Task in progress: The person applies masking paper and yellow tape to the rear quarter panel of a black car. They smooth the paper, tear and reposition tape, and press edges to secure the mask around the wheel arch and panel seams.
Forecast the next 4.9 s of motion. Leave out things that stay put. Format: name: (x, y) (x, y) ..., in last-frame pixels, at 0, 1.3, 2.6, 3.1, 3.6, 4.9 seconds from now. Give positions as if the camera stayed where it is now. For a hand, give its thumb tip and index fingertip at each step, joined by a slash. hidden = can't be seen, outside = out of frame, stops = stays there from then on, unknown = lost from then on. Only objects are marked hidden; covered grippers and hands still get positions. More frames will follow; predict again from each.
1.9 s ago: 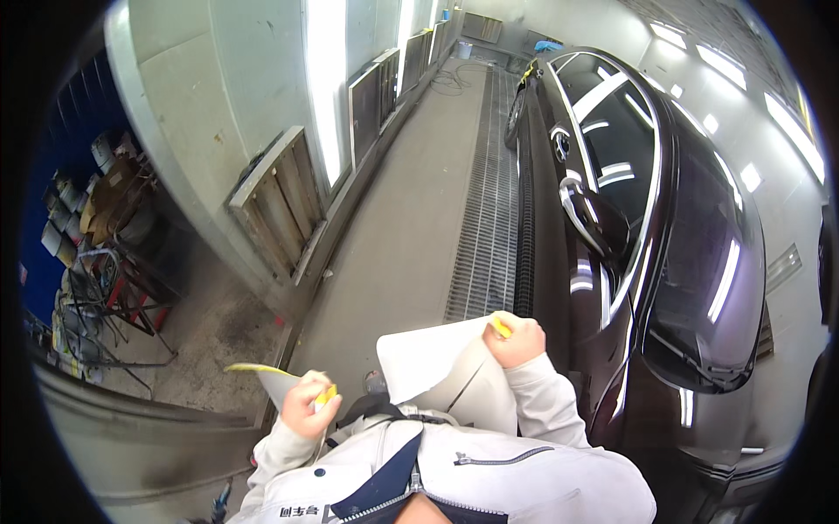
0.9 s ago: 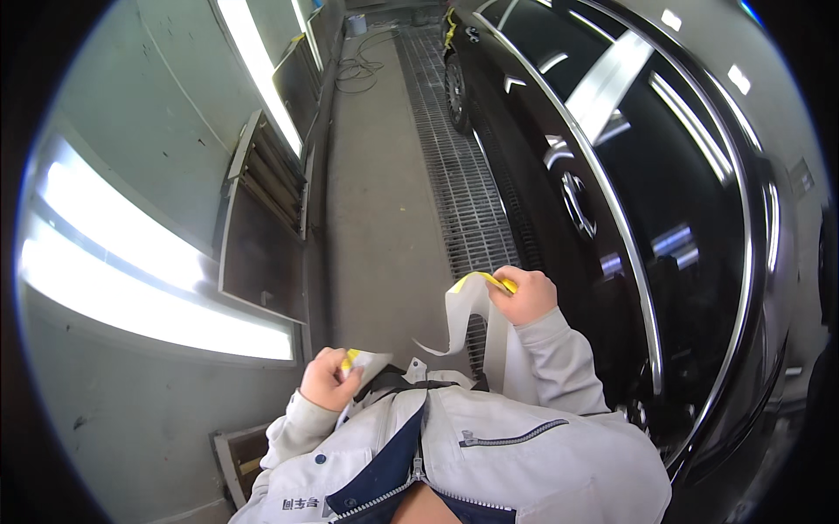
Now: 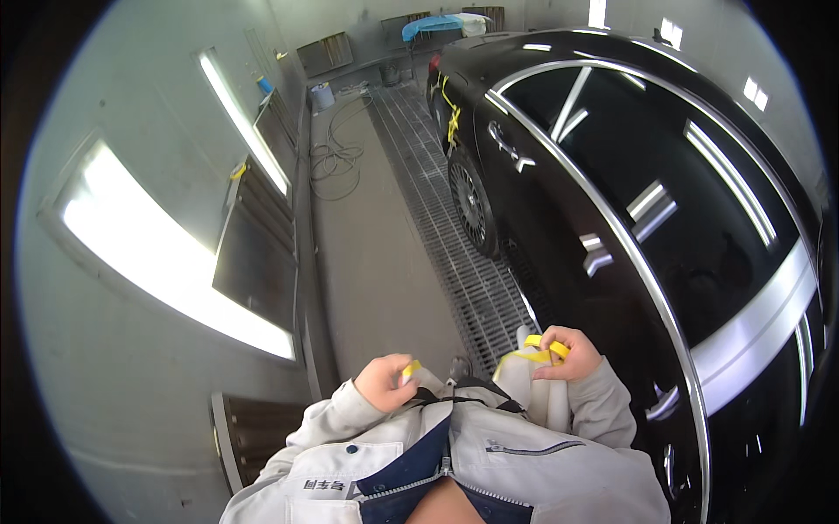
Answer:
white masking paper sheet with yellow tape edge: (426, 380) (366, 138) (392, 104) (383, 109) (380, 109) (390, 139)
white masking paper sheet with yellow tape edge: (516, 373) (459, 222) (459, 202) (459, 201) (469, 207) (465, 216)
large white masking paper sheet with yellow tape edge: (551, 400) (477, 194) hidden (411, 199) hidden (391, 177)
yellow masking tape roll: (548, 346) (471, 159) (492, 156) (493, 156) (470, 190) hidden
left hand: (418, 390)/(410, 387) (351, 136)/(348, 134) (365, 100)/(362, 98) (358, 106)/(360, 107) (356, 106)/(355, 104) (369, 103)/(370, 102)
right hand: (533, 378)/(544, 359) (462, 152)/(469, 160) (485, 146)/(496, 164) (486, 144)/(500, 165) (472, 183)/(482, 189) (402, 171)/(407, 169)

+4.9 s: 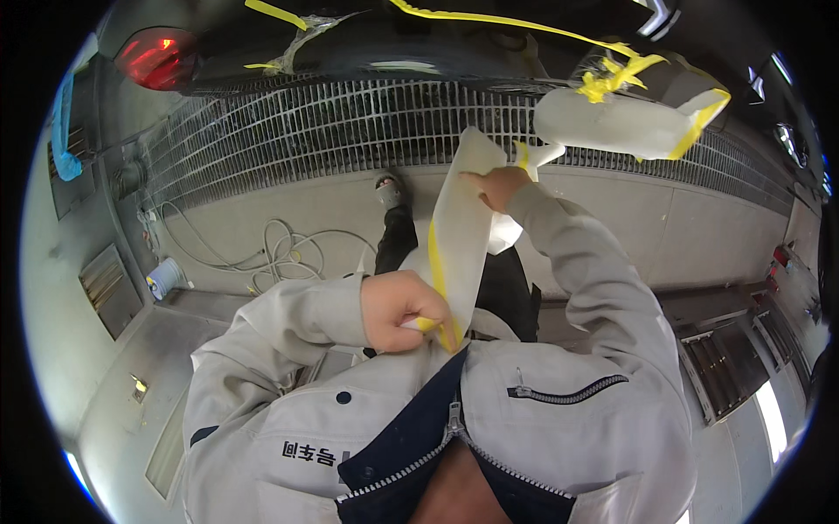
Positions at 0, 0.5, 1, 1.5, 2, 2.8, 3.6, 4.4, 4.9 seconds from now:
white masking paper sheet with yellow tape edge: (461, 229) (425, 223) (397, 233) (385, 201) (317, 137) (360, 116) (370, 87) (403, 80) (433, 80)
large white masking paper sheet with yellow tape edge: (509, 223) (492, 145) (475, 181) (480, 164) (465, 164) (466, 161) (470, 118) (459, 122) (468, 126)
yellow masking tape roll: hidden (452, 177) (444, 168) (437, 161) (431, 155) (527, 110) (555, 93) (549, 93) (544, 88)
left hand: (414, 335)/(412, 334) (409, 296)/(429, 300) (351, 188)/(370, 193) (351, 145)/(352, 147) (269, 128)/(276, 126) (231, 113)/(230, 107) (250, 76)/(247, 82) (374, 82)/(360, 63) (413, 79)/(430, 66)
right hand: (488, 193)/(470, 176) (442, 201)/(419, 202) (449, 229)/(444, 224) (437, 221)/(414, 202) (423, 182)/(425, 176) (505, 115)/(511, 116) (530, 85)/(540, 87) (521, 85)/(534, 85) (513, 82)/(524, 81)

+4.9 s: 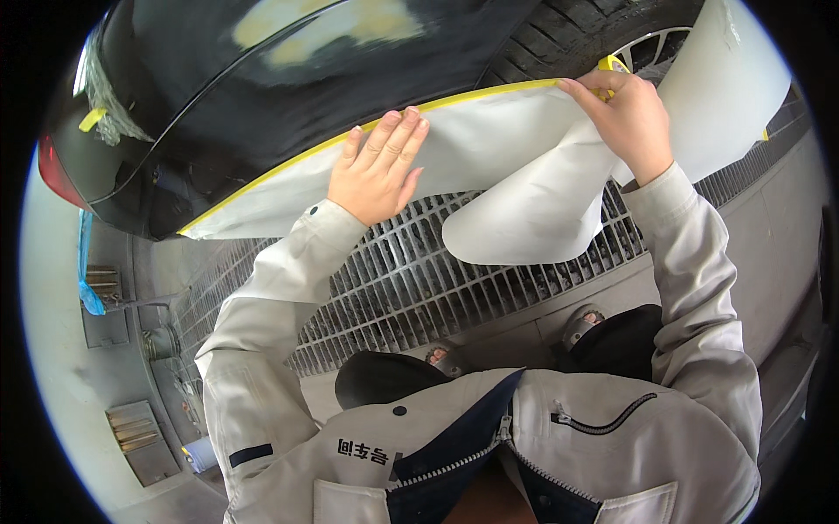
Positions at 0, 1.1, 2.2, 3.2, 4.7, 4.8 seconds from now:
white masking paper sheet with yellow tape edge: (439, 147) (406, 162) (393, 183) stops
large white masking paper sheet with yellow tape edge: (531, 212) (564, 223) (489, 333) (501, 280) (439, 208) (448, 194)
yellow masking tape roll: (611, 73) (644, 153) (562, 308) (629, 266) (611, 169) (579, 158)
left hand: (415, 169)/(425, 122) (485, 138)/(519, 96) (532, 295)/(560, 281) (466, 259)/(458, 254) (505, 321)/(505, 309) (539, 325)/(535, 311)
right hand: (563, 85)/(577, 88) (627, 165)/(634, 142) (580, 341)/(560, 350) (639, 258)/(626, 249) (593, 205)/(573, 203) (553, 213)/(545, 193)

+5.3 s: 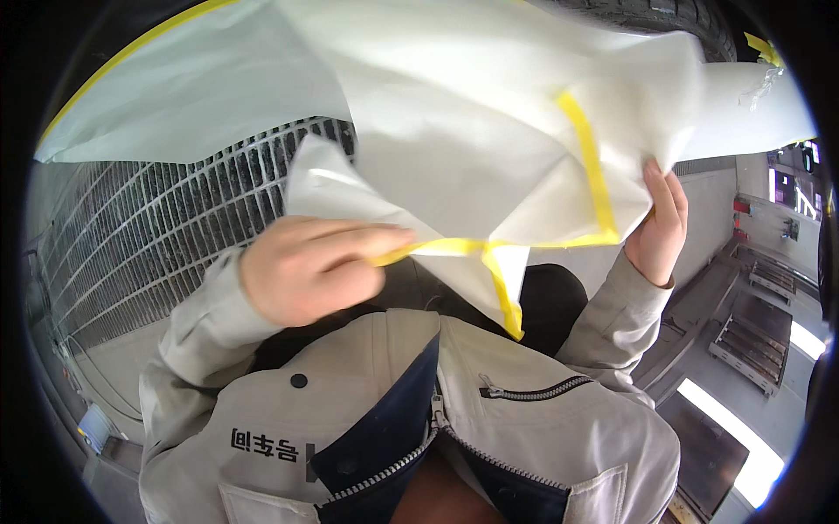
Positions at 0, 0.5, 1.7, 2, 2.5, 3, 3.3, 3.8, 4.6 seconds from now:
large white masking paper sheet with yellow tape edge: (485, 138) (439, 150) (258, 281) (197, 312) (272, 258) (331, 243) (308, 212) (201, 314) (185, 323)
yellow masking tape roll: (598, 197) (602, 227) (440, 256) (420, 271) (565, 149) (585, 161) (592, 166) (607, 202) (480, 147)
left hand: (373, 273)/(375, 265) (247, 316)/(206, 335) unknown
right hand: (647, 164)/(634, 152) (626, 193)/(614, 188) (439, 284)/(406, 264) (427, 313)/(417, 300) (536, 162)/(534, 161) (562, 169)/(570, 170) (573, 165)/(577, 176) (616, 207)/(608, 199) (439, 208)/(452, 183)

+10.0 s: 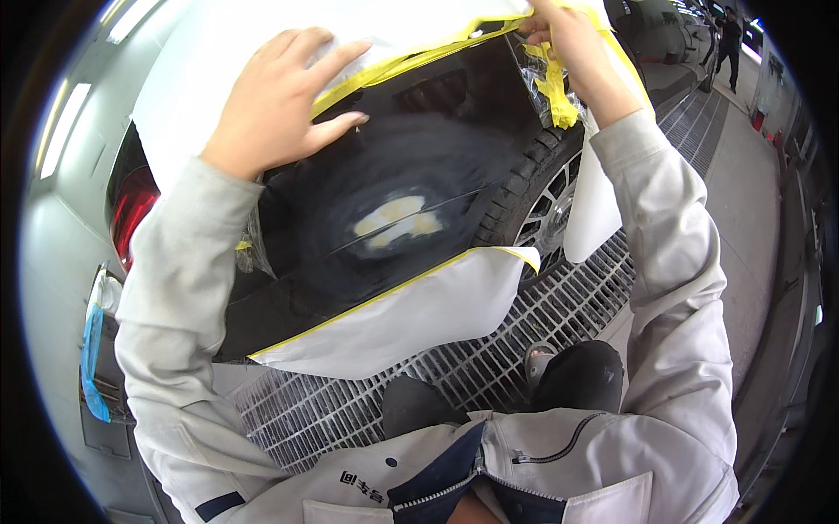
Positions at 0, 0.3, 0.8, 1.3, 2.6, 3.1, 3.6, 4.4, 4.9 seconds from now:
large white masking paper sheet with yellow tape edge: (354, 26) (290, 38) (321, 25) (341, 14) (352, 30) (352, 29) (348, 48) (318, 58) (317, 67)
yellow masking tape roll: (629, 72) (628, 64) (619, 56) (612, 50) hidden (626, 72) (609, 60) (502, 66) (474, 61)
left hand: (342, 107)/(367, 40) (386, 68)/(394, 32) (376, 66)/(404, 49) (385, 73)/(418, 53) (517, 79)/(507, 24) (561, 68)/(551, 20) (537, 130)/(545, 72) (200, 191)/(182, 197) (172, 186)/(177, 182)
right hand: outside/(540, 14) outside (530, 20)/(537, 31) (520, 18)/(533, 25) (521, 22)/(538, 32) (569, 36)/(597, 22) (554, 54)/(542, 24) (439, 97)/(411, 50) (417, 105)/(402, 56)

